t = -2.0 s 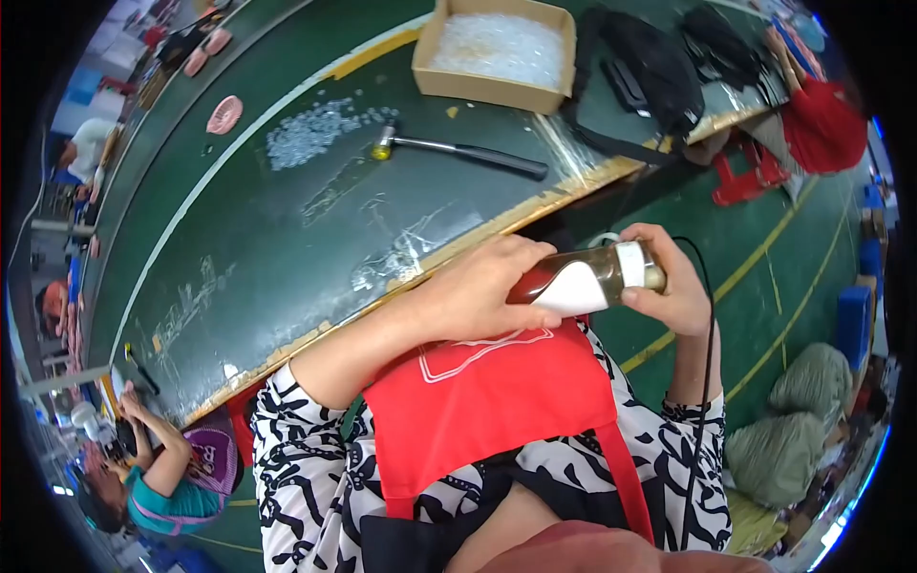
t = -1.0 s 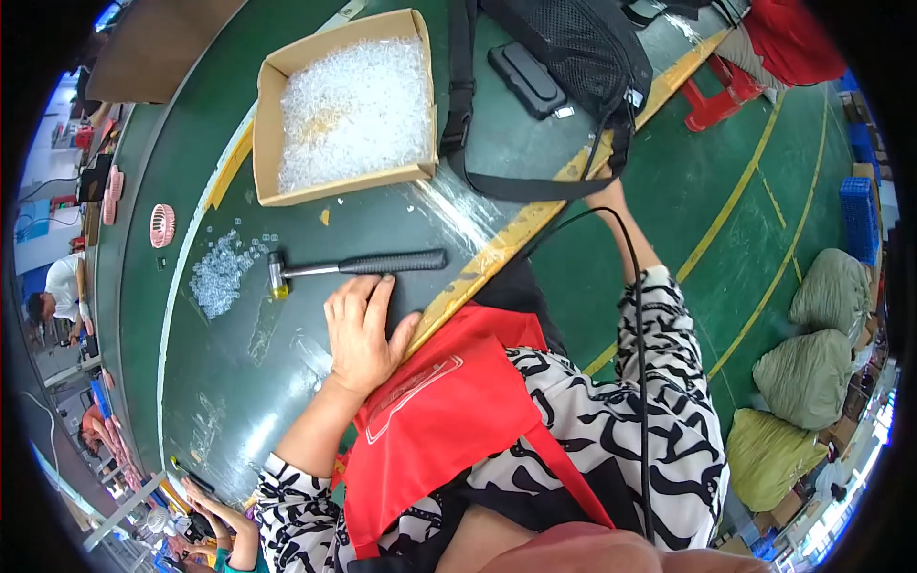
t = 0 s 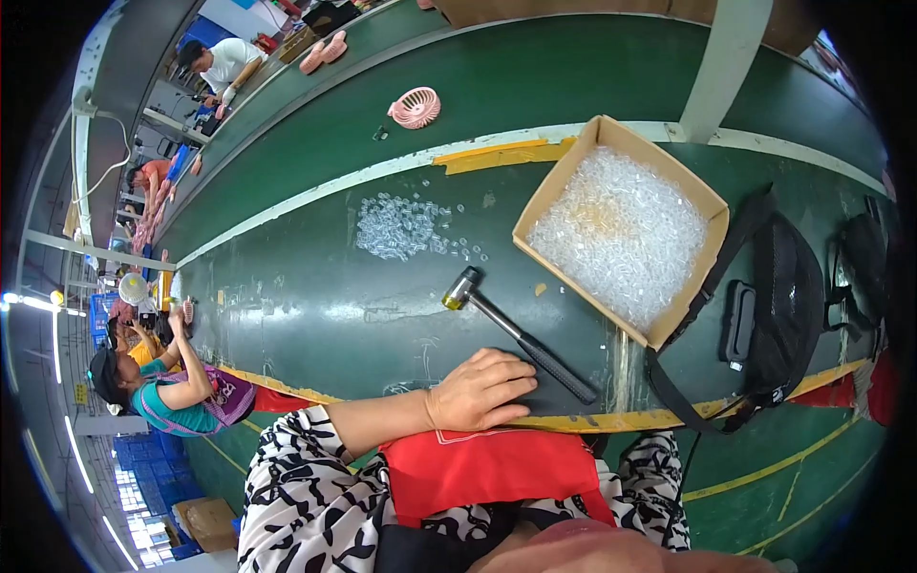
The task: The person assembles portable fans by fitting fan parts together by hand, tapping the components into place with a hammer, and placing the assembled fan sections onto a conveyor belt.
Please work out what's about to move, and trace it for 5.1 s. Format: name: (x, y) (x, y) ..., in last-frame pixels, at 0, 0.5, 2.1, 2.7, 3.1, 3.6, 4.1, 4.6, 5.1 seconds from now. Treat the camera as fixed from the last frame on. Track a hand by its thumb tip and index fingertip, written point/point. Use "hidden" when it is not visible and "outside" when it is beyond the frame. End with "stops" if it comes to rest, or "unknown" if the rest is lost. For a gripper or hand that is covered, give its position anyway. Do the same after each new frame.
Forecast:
hammer with yellow tip and black grip: (519, 337) (519, 337) (519, 337) (519, 337) (519, 337) (519, 337) (519, 337) (519, 337) (505, 319)
pink fan grille with wired circuit board: (415, 107) (415, 107) (400, 382) (382, 354) (379, 340) (371, 362) (388, 411) (420, 385) (393, 357)
left hand: (523, 414)/(532, 385) (428, 129)/(426, 98) (405, 338)/(412, 320) (417, 373)/(412, 359) (418, 358)/(409, 336) (408, 362)/(403, 350) (411, 351)/(424, 359) (452, 331)/(456, 344) (444, 367)/(397, 310)
right hand: (626, 273)/(628, 271) (616, 440)/(615, 438) (568, 471)/(570, 467) (433, 379)/(438, 370) (433, 367)/(432, 364) (421, 377)/(419, 369) (439, 375)/(437, 369) (476, 345)/(483, 335) (501, 339)/(510, 328)

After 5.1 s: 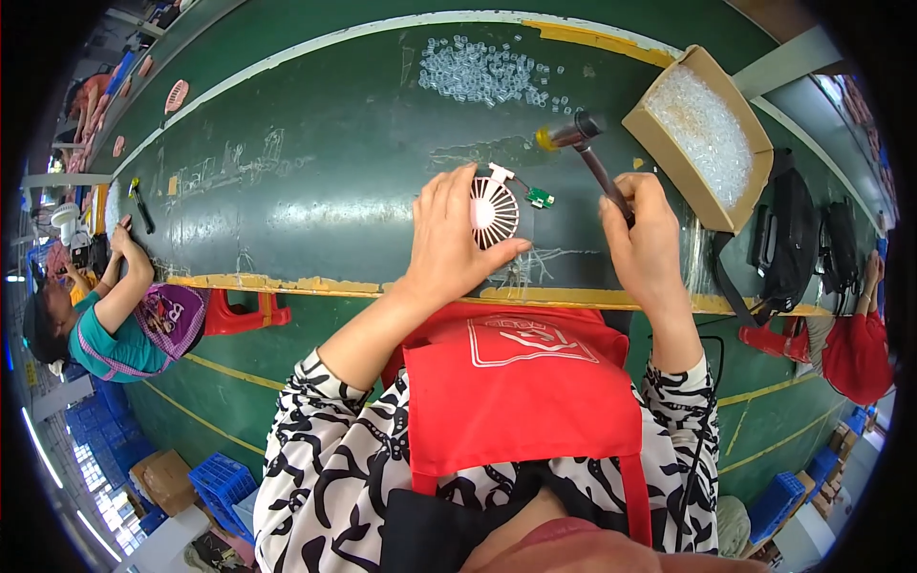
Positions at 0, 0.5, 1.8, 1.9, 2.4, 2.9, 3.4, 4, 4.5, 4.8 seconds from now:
hammer with yellow tip and black grip: (608, 186) (655, 193) (630, 220) stops
pink fan grille with wired circuit board: (489, 212) (478, 214) (525, 237) (525, 236) (529, 240) (549, 270) (540, 312) (542, 284) (311, 174) outside
left hand: (513, 240)/(470, 164) (512, 242)/(457, 166) (503, 183)/(493, 159) (491, 152)/(483, 145) (487, 113)/(482, 110) (505, 205)/(507, 193) (503, 238)/(511, 224) (532, 231)/(538, 223) (372, 132)/(371, 140) (408, 31)/(404, 6)
right hand: (604, 207)/(616, 195) (598, 217)/(608, 187) (549, 207)/(546, 211) (551, 208)/(549, 212) (549, 218)/(550, 214) (553, 216)/(541, 225) (540, 237)/(529, 246) (551, 227)/(548, 231) (538, 191)/(538, 186) (539, 193)/(539, 190)

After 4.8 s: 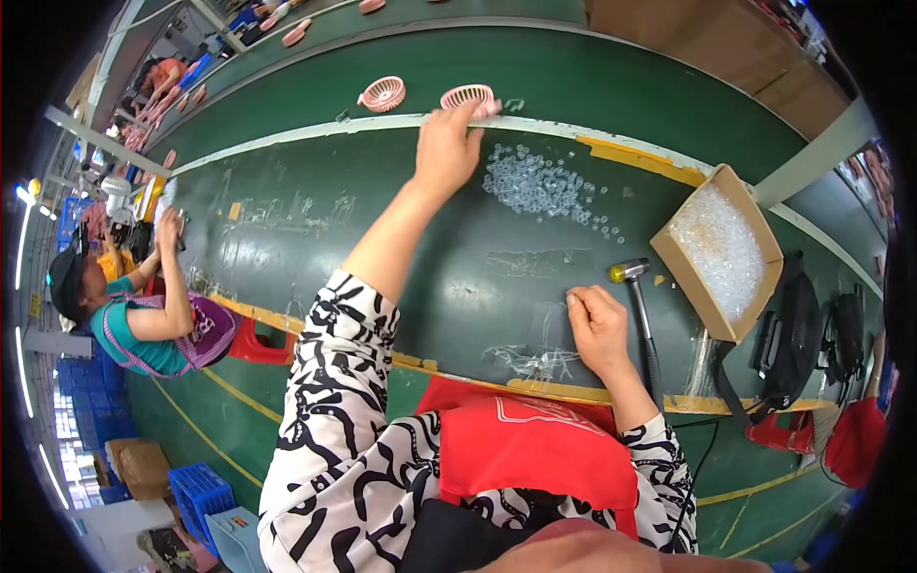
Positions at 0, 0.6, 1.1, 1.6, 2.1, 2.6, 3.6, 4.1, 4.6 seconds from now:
pink fan grille with wired circuit board: (467, 102) (829, 217) stops
left hand: (483, 130)/(482, 106) (521, 180)/(497, 157) (520, 173)/(495, 155) (515, 171)/(490, 153) (511, 173)/(487, 155) (511, 174)/(489, 156) (483, 381)/(493, 378) (457, 416)/(479, 408) (476, 426)/(503, 405)
right hand: (573, 299)/(573, 296) (561, 293)/(561, 292) (490, 258)/(492, 259) (492, 256)/(499, 260) (493, 255)/(496, 254) (494, 254)/(497, 254) (492, 250)/(495, 250) (496, 246)/(495, 247) (498, 245)/(498, 246)

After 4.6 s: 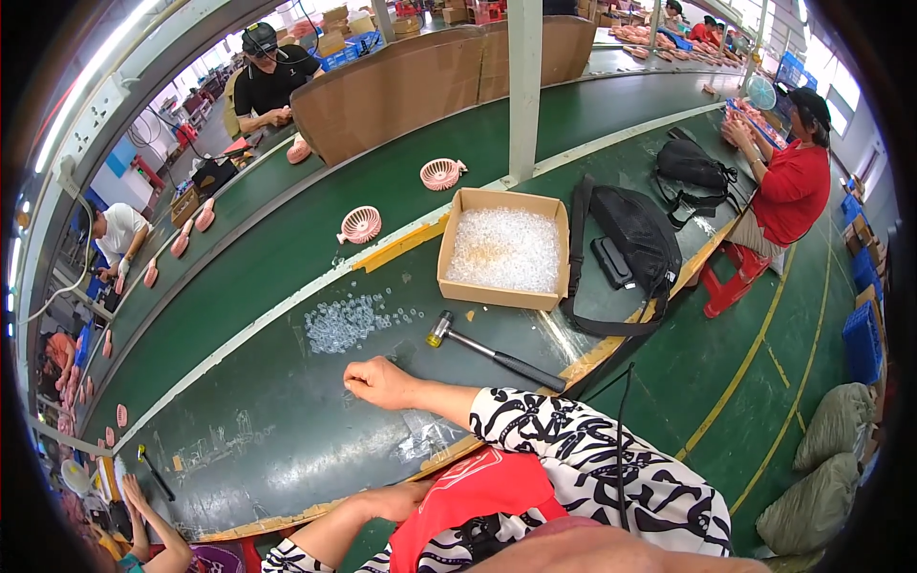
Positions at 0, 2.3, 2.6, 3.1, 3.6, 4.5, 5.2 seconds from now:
left hand: (442, 515)/(455, 488) (384, 464)/(395, 418) (453, 504)/(465, 479) (424, 532)/(443, 508) (423, 529)/(443, 511) (419, 515)/(434, 496) (372, 385)/(372, 382)

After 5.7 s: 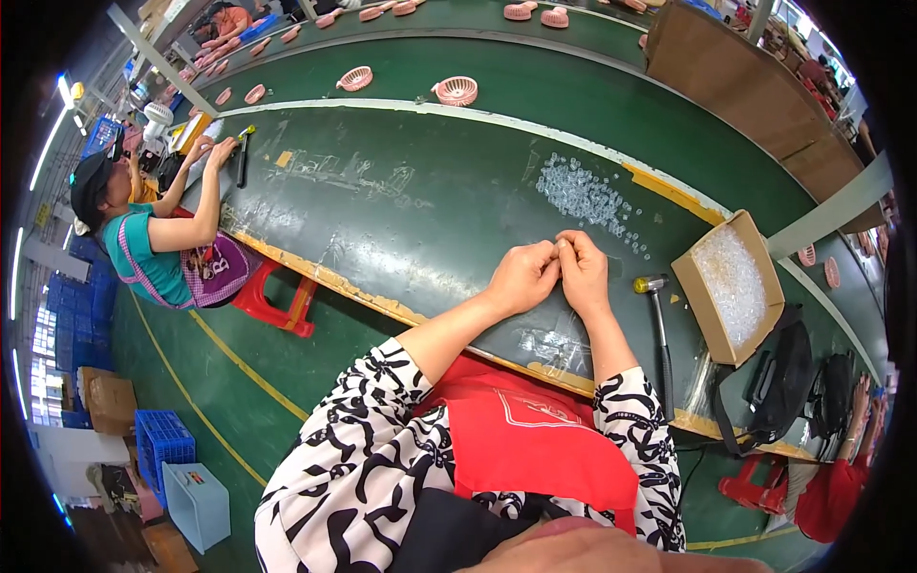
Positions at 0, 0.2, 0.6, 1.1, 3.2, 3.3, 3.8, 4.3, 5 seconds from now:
pink fan grille with wired circuit board: (355, 79) (355, 79) (355, 79) (355, 79) (383, 70) (378, 130) (376, 199) (472, 215) (498, 186)
left hand: (558, 260)/(556, 258) (561, 259)/(558, 258) (564, 255)/(554, 257) (559, 256)/(552, 258) (490, 137)/(489, 130) (501, 192)/(499, 191) (460, 264)/(476, 244) (501, 291)/(506, 264) (509, 269)/(509, 234)
right hand: (559, 243)/(557, 241) (565, 242)/(561, 239) (565, 238)/(561, 235) (562, 239)/(556, 237) (571, 268)/(569, 256) (572, 263)/(569, 253) (560, 252)/(558, 246) (522, 280)/(525, 276) (519, 273)/(513, 274)

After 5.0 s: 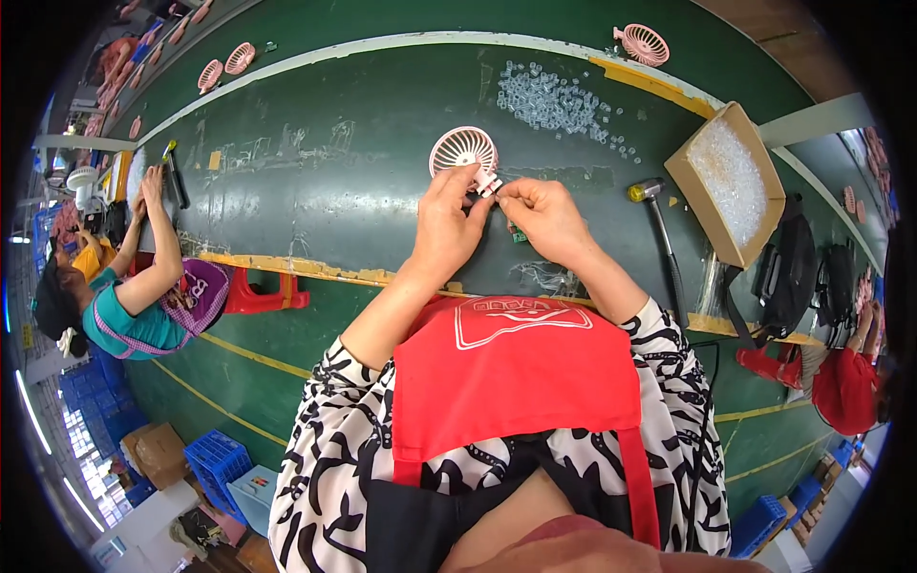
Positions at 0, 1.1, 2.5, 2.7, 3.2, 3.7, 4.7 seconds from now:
hammer with yellow tip and black grip: (668, 249) (668, 249) (549, 194) (555, 206) (607, 204) stops
pink fan grille with wired circuit board: (463, 158) (505, 248) (497, 208) (494, 211) (531, 227) (572, 245) (542, 270)
left hand: (489, 200)/(480, 164) (502, 195)/(512, 204) (521, 234)/(474, 171) (519, 233)/(478, 171) (540, 254)/(505, 179) (544, 165)/(543, 155) (509, 208)/(517, 200)
right hand: (501, 202)/(495, 203) (534, 214)/(535, 212) (557, 225)/(562, 200) (563, 224)/(565, 201) (557, 206)/(551, 204) (580, 221)/(570, 218) (547, 214)/(534, 217)

